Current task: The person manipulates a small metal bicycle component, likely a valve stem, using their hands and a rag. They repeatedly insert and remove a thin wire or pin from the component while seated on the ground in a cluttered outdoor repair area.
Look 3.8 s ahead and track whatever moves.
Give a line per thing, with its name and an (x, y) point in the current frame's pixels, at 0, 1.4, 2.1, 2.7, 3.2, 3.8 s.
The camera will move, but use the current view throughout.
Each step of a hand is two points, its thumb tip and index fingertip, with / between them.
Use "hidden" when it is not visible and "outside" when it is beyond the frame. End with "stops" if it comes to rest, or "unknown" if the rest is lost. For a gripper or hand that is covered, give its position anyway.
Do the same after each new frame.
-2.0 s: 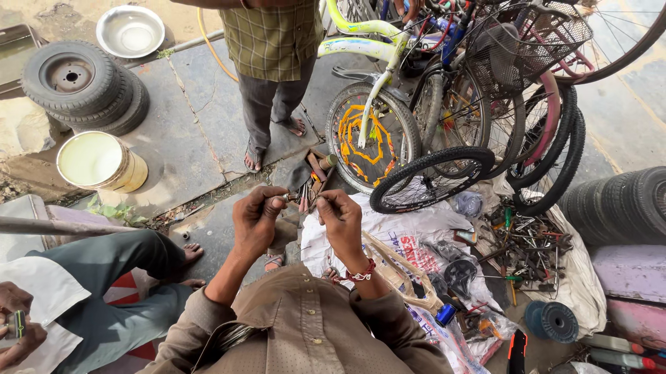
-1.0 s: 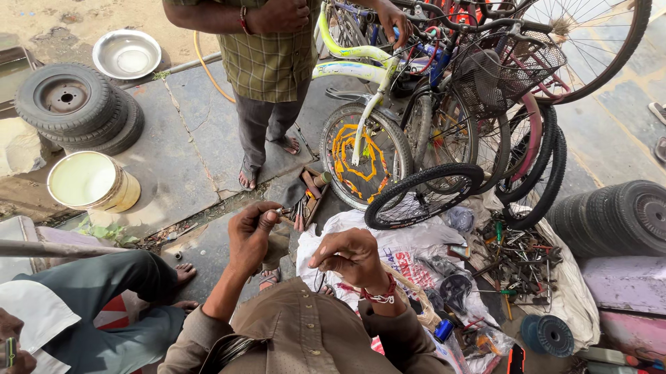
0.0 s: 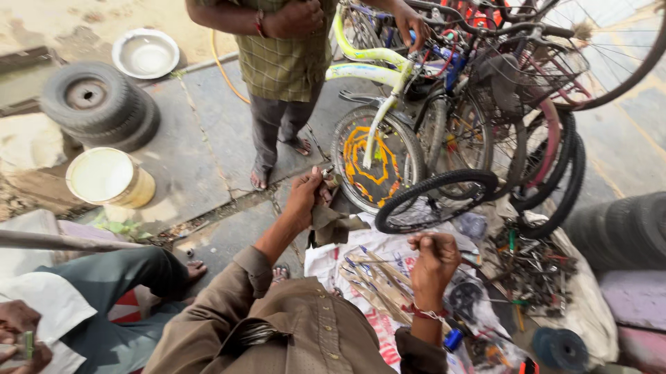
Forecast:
small metal spark plug: (325, 172) (305, 187) (312, 206) (313, 209) (306, 242) (319, 177)
thin bent wire: hidden (338, 244) (340, 251) (342, 255) (325, 265) (397, 217)
olive-brown rag: (329, 224) (306, 230) (306, 252) (306, 259) (303, 278) (315, 221)
left hand: (320, 161)/(332, 174) (302, 175)/(316, 193) (310, 198)/(319, 219) (310, 203)/(319, 225) (303, 234)/(310, 247) (318, 164)/(330, 186)
right hand: (425, 233)/(428, 235) (370, 232)/(370, 231) (369, 237)/(369, 237) (367, 238)/(365, 239) (333, 252)/(334, 253) (429, 203)/(426, 205)

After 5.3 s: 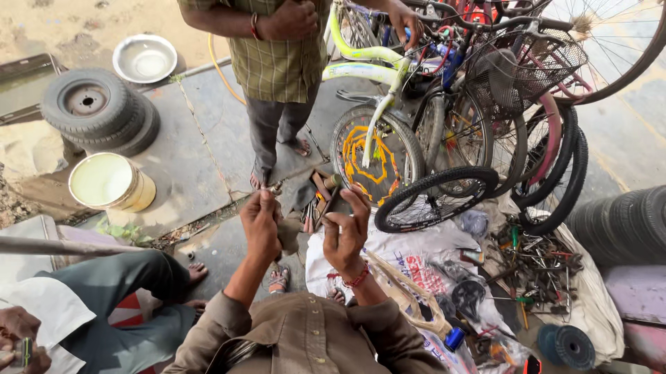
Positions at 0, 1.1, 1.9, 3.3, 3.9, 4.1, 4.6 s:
small metal spark plug: (273, 188) (323, 191) (346, 240) (326, 229) (323, 226) (324, 226) (332, 226)
thin bent wire: (326, 210) (346, 260) (361, 276) (345, 239) (342, 234) (341, 236) (348, 271)
olive-brown rag: (288, 233) (329, 240) (338, 284) (324, 277) (318, 259) (320, 258) (328, 265)
left hand: (264, 179)/(276, 193) (314, 188)/(320, 195) (343, 240)/(348, 235) (324, 237)/(326, 229) (327, 232)/(321, 220) (327, 231)/(323, 220) (329, 228)/(326, 219)
right hand: (334, 209)/(339, 209) (381, 237)/(381, 236) (377, 257)/(373, 255) (353, 238)/(352, 234) (352, 231)/(350, 229) (352, 232)/(352, 230) (359, 225)/(359, 225)

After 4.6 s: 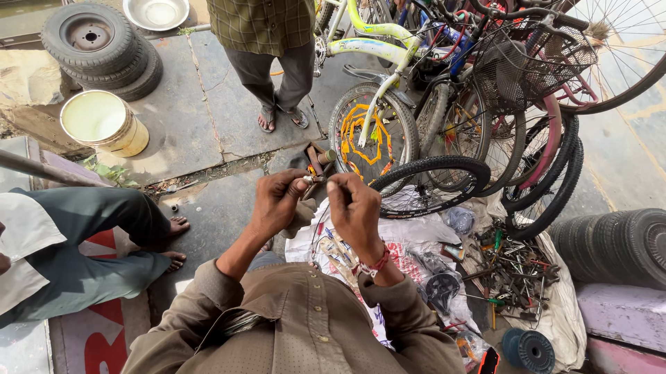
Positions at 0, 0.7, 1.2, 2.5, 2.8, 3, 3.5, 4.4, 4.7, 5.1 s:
small metal spark plug: (310, 180) (276, 176) (284, 177) (281, 177) (275, 177) (277, 177) (288, 180) (293, 180) (293, 181) (293, 170)
thin bent wire: (317, 223) (314, 188) (351, 171) (305, 214) (311, 217) (325, 207) (328, 214) (334, 229) (324, 222) (320, 242)
olive-brown rag: (300, 217) (282, 226) (281, 224) (286, 230) (280, 230) (282, 232) (289, 233) (293, 235) (293, 236) (291, 226)
left hand: (306, 179)/(305, 173) (270, 168)/(282, 185) (279, 169)/(291, 181) (274, 161)/(289, 177) (267, 164)/(285, 180) (269, 167)/(285, 182) (281, 169)/(295, 186) (285, 172)/(299, 190) (286, 171)/(301, 190) (288, 163)/(303, 182)
right hand: (336, 180)/(336, 181) (341, 163)/(341, 162) (361, 177)/(365, 173) (319, 205)/(315, 199) (335, 197)/(333, 195) (355, 194)/(361, 191) (423, 189)/(427, 191) (366, 203)/(369, 202) (350, 206)/(355, 203) (342, 198)/(344, 196)

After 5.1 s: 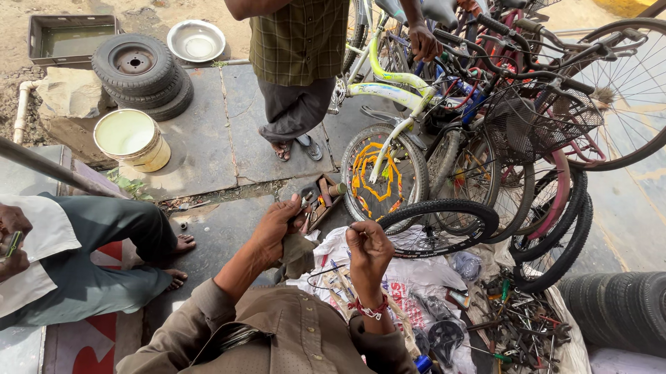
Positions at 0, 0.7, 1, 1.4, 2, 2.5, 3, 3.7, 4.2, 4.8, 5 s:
small metal spark plug: (305, 199) (281, 190) (275, 181) (269, 161) (266, 168) (275, 178) (269, 181) (265, 179) (267, 188) (278, 188) (286, 187)
thin bent wire: (325, 272) (286, 198) (299, 189) (325, 225) (318, 225) hidden hidden (338, 237) (326, 253) (313, 252) (297, 246)
olive-brown rag: (298, 253) (263, 234) (262, 222) (264, 201) (268, 215) (270, 230) (265, 230) (259, 231) (260, 238) (265, 238) (271, 236)
left hand: (301, 192)/(313, 211) (267, 181)/(277, 204) (266, 175)/(270, 196) (258, 159)/(268, 173) (257, 162)/(274, 177) (269, 174)/(283, 191) (261, 175)/(276, 191) (256, 175)/(271, 190) (259, 183)/(266, 203) (267, 185)/(280, 199) (272, 181)/(279, 204)
right hand: (350, 230)/(352, 229) (297, 187)/(301, 186) (311, 182)/(316, 183) (339, 227)/(371, 244) (337, 228)/(344, 230) (303, 241)/(304, 234) (296, 252)/(295, 248) (410, 226)/(409, 228) (392, 241)/(391, 243) (341, 235)/(343, 234) (316, 210)/(319, 207)

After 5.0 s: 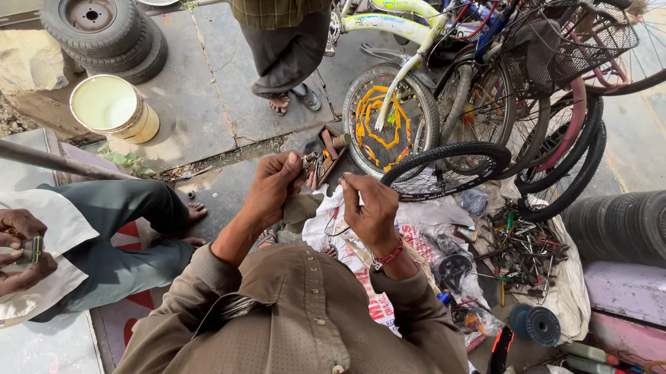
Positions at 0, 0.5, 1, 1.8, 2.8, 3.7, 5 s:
small metal spark plug: (309, 158) (310, 164) (308, 167) (305, 181) (308, 180) (310, 177) (310, 160)
thin bent wire: (333, 220) (319, 216) (323, 211) (318, 191) (319, 190) (337, 213) (332, 173)
olive-brown rag: (301, 210) (295, 207) (296, 196) (283, 206) (291, 208) (305, 207) (300, 195)
left hand: (294, 154)/(304, 176) (299, 164)/(312, 167) (310, 173)/(307, 156) (302, 182)/(305, 174) (306, 181)/(302, 171) (314, 183)/(311, 172) (313, 168)/(310, 155)
right hand: (346, 180)/(350, 178) (331, 168)/(332, 163) (331, 174)/(326, 175) (323, 187)/(326, 187) (323, 191)/(324, 193) (395, 178)/(392, 177) (340, 167)/(344, 169)

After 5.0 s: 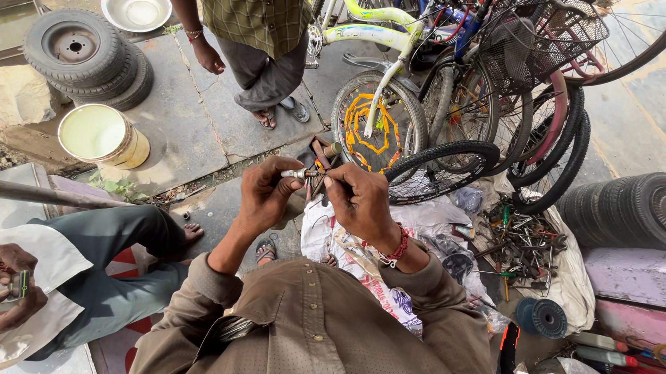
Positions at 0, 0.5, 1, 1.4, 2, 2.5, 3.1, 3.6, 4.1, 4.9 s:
small metal spark plug: (299, 173) (304, 176) (310, 187) (280, 163) (305, 173) (307, 181) (312, 178) (312, 181) (311, 173) (316, 170)
thin bent wire: (321, 185) (319, 184) (329, 219) (337, 220) (320, 178) (312, 208) (320, 190) (322, 191) (324, 187) (328, 208)
olive-brown rag: (291, 209) (296, 203) (295, 201) (282, 213) (296, 216) (289, 218) (290, 225) (290, 230) hidden hidden
left hand: (303, 181)/(299, 169) (305, 182)/(300, 170) (307, 193)/(311, 180) (270, 161)/(277, 178) (292, 171)/(300, 185) (297, 178)/(300, 194) (303, 190)/(304, 174) (308, 183)/(307, 176) (306, 177)/(301, 173) (306, 174)/(304, 161)
right hand: (328, 178)/(332, 180) (329, 181)/(333, 182) (331, 185)/(332, 184) (345, 178)/(348, 179) (333, 182)/(331, 176) (336, 186)/(330, 176) (331, 180)/(332, 180) stops

